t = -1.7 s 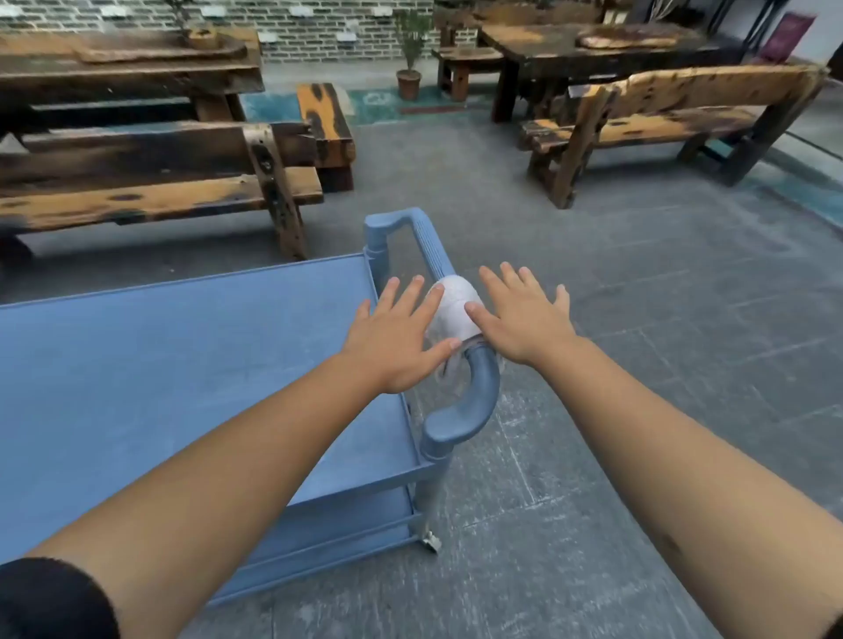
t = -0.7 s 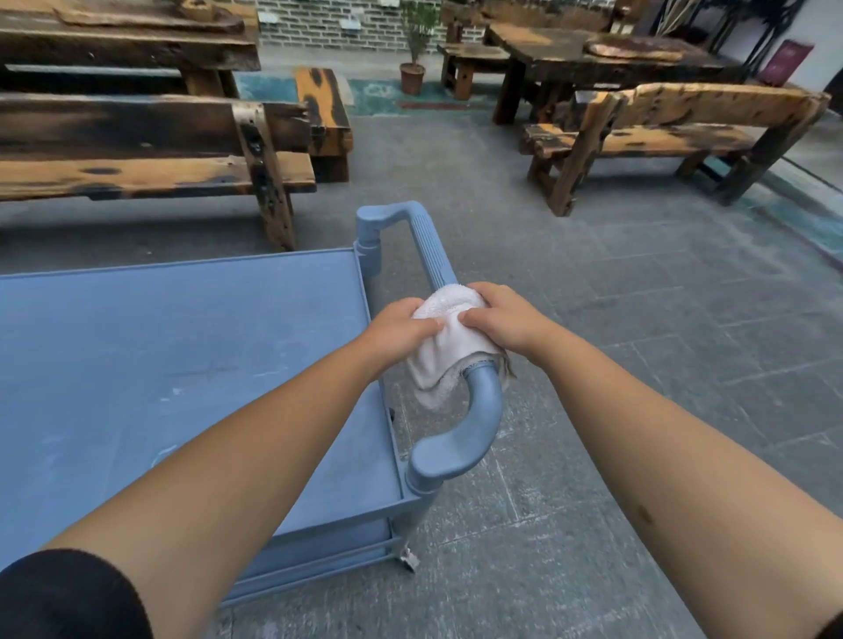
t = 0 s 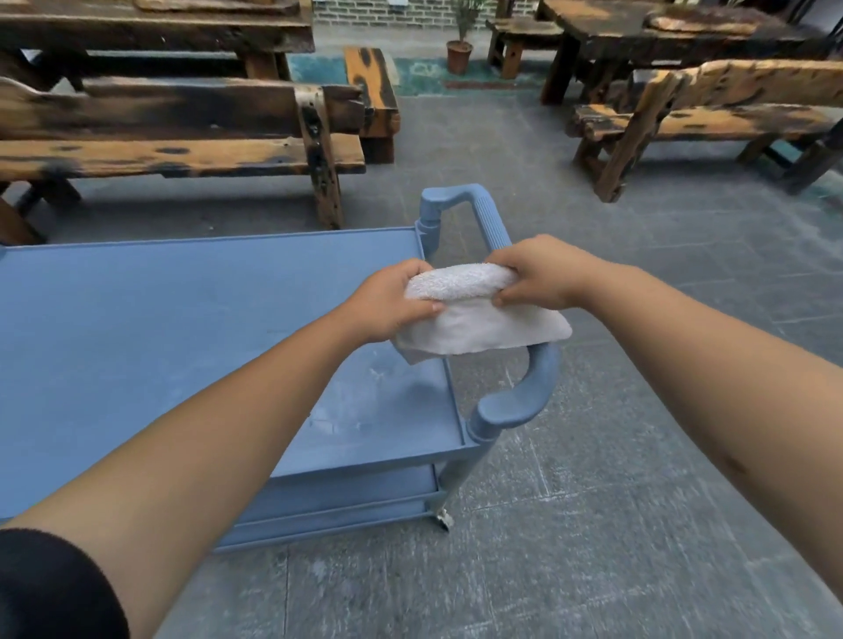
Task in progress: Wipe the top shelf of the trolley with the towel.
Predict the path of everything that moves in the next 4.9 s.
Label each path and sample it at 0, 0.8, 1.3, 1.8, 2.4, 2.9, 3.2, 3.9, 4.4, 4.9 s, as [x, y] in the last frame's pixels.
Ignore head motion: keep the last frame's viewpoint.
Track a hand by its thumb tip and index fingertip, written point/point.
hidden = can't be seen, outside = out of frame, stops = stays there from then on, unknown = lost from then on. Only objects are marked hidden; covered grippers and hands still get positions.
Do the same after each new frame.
white towel: [474, 311] [350, 405] [352, 415] [351, 415] [355, 407] [357, 393] [358, 388] [361, 394] [362, 366] [363, 322]
left hand: [441, 306]/[434, 291] [302, 431]/[321, 421] [312, 509]/[319, 444] [269, 460]/[251, 404] [268, 432]/[233, 380] [268, 429]/[233, 376] [269, 429]/[232, 375] [269, 426]/[234, 375] [268, 422]/[232, 371] [268, 423]/[230, 369]
right hand: [495, 299]/[495, 287] [429, 442]/[406, 429] [367, 476]/[398, 438] [304, 449]/[343, 397] [305, 433]/[345, 387] [308, 408]/[346, 364] [308, 394]/[343, 356] [308, 427]/[342, 378] [314, 379]/[338, 346] [323, 330]/[344, 305]

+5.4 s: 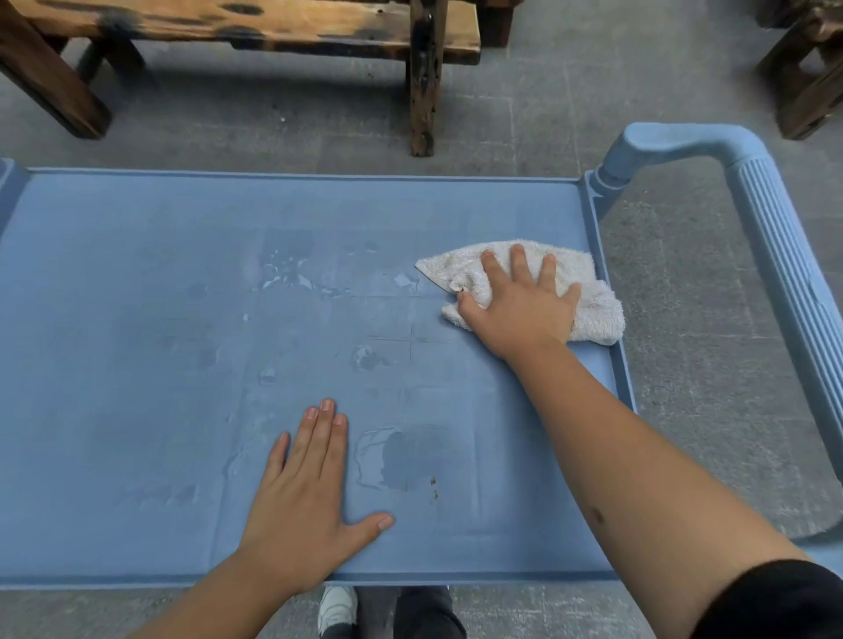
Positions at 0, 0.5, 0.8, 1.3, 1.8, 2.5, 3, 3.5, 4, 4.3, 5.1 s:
white towel: [524, 291] [525, 218] [526, 218] [532, 269] [538, 432] [549, 554] [545, 557] [450, 540] [413, 528] [421, 496] [433, 348]
left hand: [385, 514]/[335, 427] [388, 519]/[335, 427] [387, 518]/[335, 426] [390, 532]/[338, 439] [395, 539]/[341, 429] [393, 549]/[347, 435] [364, 629]/[333, 489] [357, 631]/[334, 490] [335, 630]/[330, 493] [333, 634]/[329, 491] [336, 619]/[331, 492]
right hand: [464, 294]/[489, 254] [465, 216]/[492, 184] [466, 218]/[491, 183] [476, 286]/[489, 246] [476, 455]/[493, 393] [470, 593]/[502, 500] [467, 604]/[495, 500] [380, 570]/[390, 492] [315, 564]/[363, 467] [342, 503]/[375, 435] [368, 357]/[389, 310]

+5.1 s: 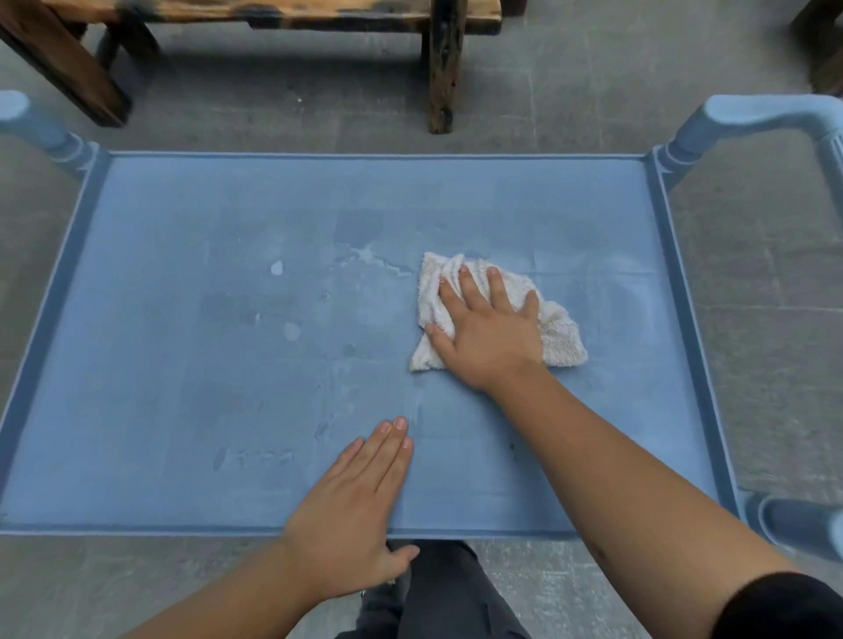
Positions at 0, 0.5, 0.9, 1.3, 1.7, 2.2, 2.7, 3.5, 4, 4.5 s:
white towel: [490, 314] [483, 276] [485, 231] [488, 196] [491, 187] [484, 214] [473, 273] [477, 401] [471, 386] [459, 256]
left hand: [417, 555]/[401, 447] [412, 527]/[403, 428] [409, 518]/[405, 427] [402, 530]/[406, 433] [402, 531]/[405, 435] [431, 526]/[410, 427] [416, 511]/[408, 427] [420, 553]/[409, 453] [420, 549]/[390, 446] [420, 550]/[391, 450]
right hand: [431, 322]/[445, 279] [426, 282]/[437, 243] [431, 239]/[439, 204] [433, 204]/[442, 170] [432, 196]/[440, 162] [425, 232]/[436, 194] [415, 299]/[426, 250] [415, 427]/[429, 366] [409, 392]/[429, 342] [407, 253]/[427, 219]

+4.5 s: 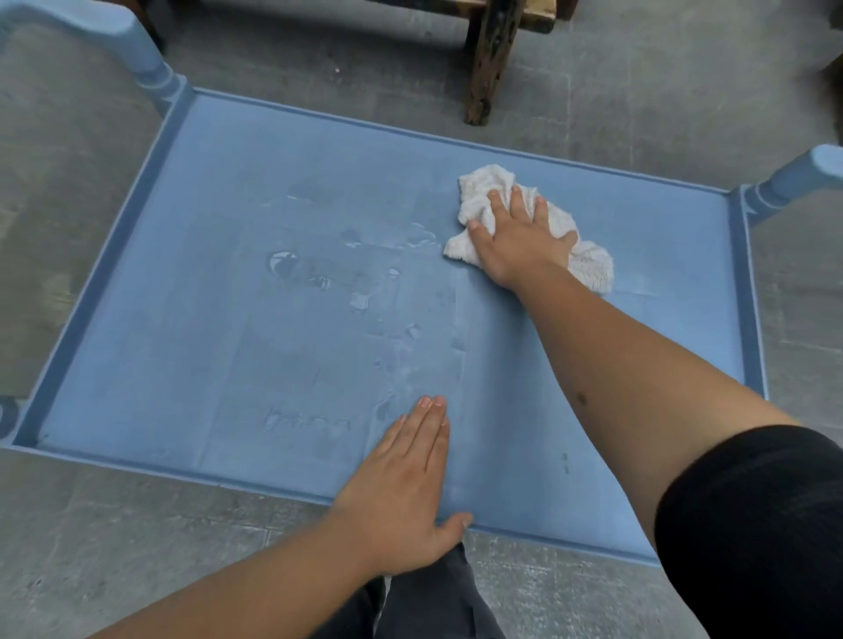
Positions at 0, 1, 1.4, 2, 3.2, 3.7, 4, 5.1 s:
white towel: [523, 233] [511, 258] [509, 285] [472, 334] [453, 189] [451, 189] [428, 233] [346, 398]
left hand: [468, 510]/[442, 412] [465, 508]/[444, 409] [352, 421]/[330, 347] [271, 372]/[262, 307] [272, 374]/[263, 307] [275, 370]/[262, 305] [274, 371]/[261, 303] [263, 361]/[259, 301]
right hand: [474, 222]/[494, 194] [456, 252]/[471, 221] [449, 283]/[467, 247] [407, 333]/[433, 294] [388, 185]/[415, 150] [387, 184]/[412, 151] [365, 230]/[388, 195] [284, 414]/[309, 346]

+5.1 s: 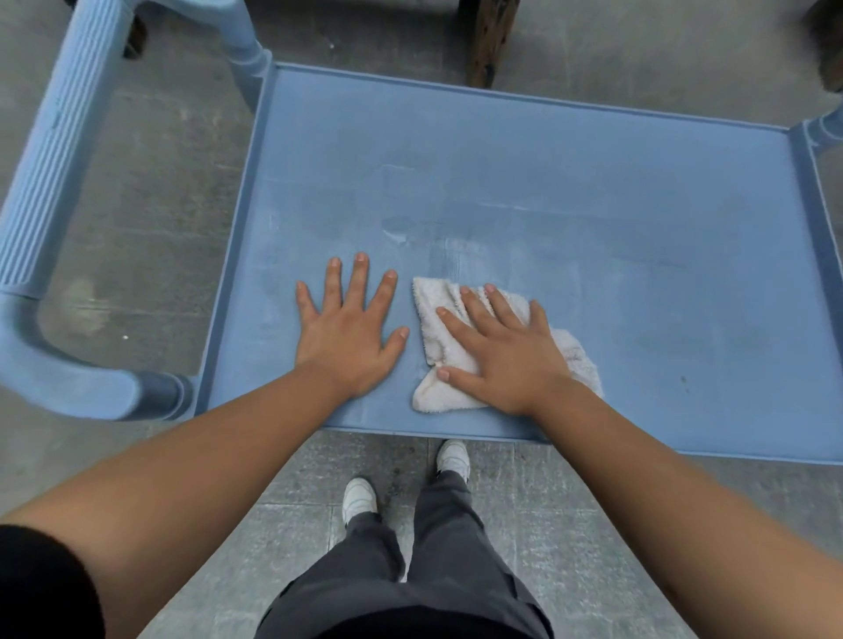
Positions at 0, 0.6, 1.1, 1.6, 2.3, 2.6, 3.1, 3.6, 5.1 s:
white towel: [494, 348] [454, 203] [454, 129] [449, 124] [429, 180] [415, 249] [405, 370] [389, 365] [335, 123]
left hand: [403, 324]/[386, 268] [403, 326]/[383, 272] [400, 330]/[382, 277] [396, 321]/[371, 257] [347, 318]/[325, 268] [328, 310]/[312, 267] [311, 311]/[308, 272] [294, 368]/[281, 319] [293, 395]/[283, 333]
right hand: [440, 368]/[443, 306] [417, 200]/[431, 162] [418, 119]/[426, 85] [406, 164]/[410, 98] [375, 201]/[365, 162] [359, 280]/[348, 237] [357, 389]/[341, 352] [359, 419]/[332, 364] [307, 109]/[296, 83]

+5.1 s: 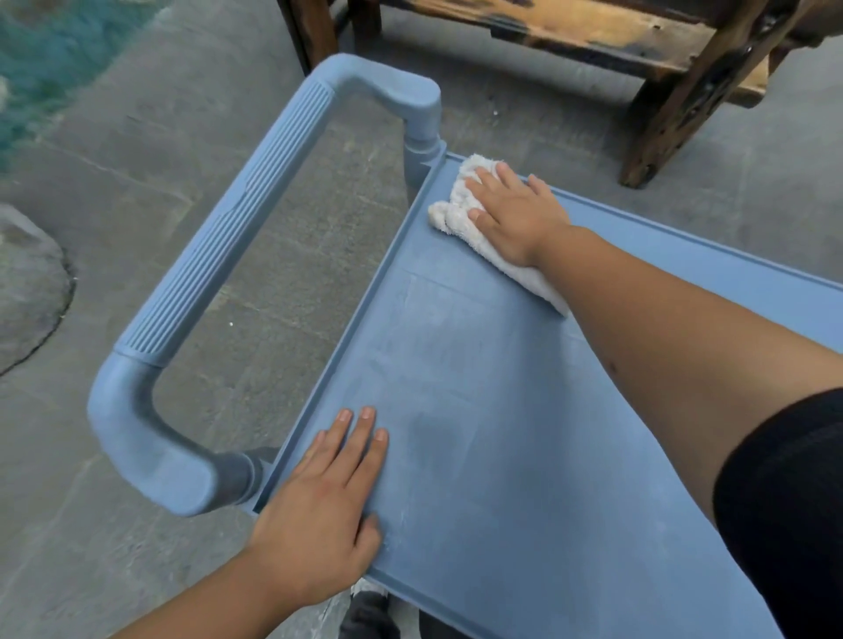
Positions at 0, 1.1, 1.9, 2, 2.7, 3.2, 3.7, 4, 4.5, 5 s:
white towel: [497, 228] [459, 265] [404, 391] [406, 409] [348, 499] [353, 491] [429, 289] [451, 240] [435, 317] [414, 494]
left hand: [364, 523]/[374, 438] [384, 519]/[379, 433] [334, 536]/[349, 488] [257, 505]/[276, 456] [142, 404]/[157, 321] [144, 409]/[157, 313] [136, 420]/[160, 321] [138, 431]/[167, 327] [138, 418]/[165, 320] [141, 409]/[158, 319]
right hand: [475, 211]/[471, 180] [397, 289]/[417, 218] [345, 415]/[346, 352] [332, 426]/[341, 363] [285, 511]/[298, 436] [308, 471]/[314, 425] [403, 252]/[408, 232] [428, 205]/[437, 195] [375, 319]/[397, 266] [351, 525]/[364, 438]

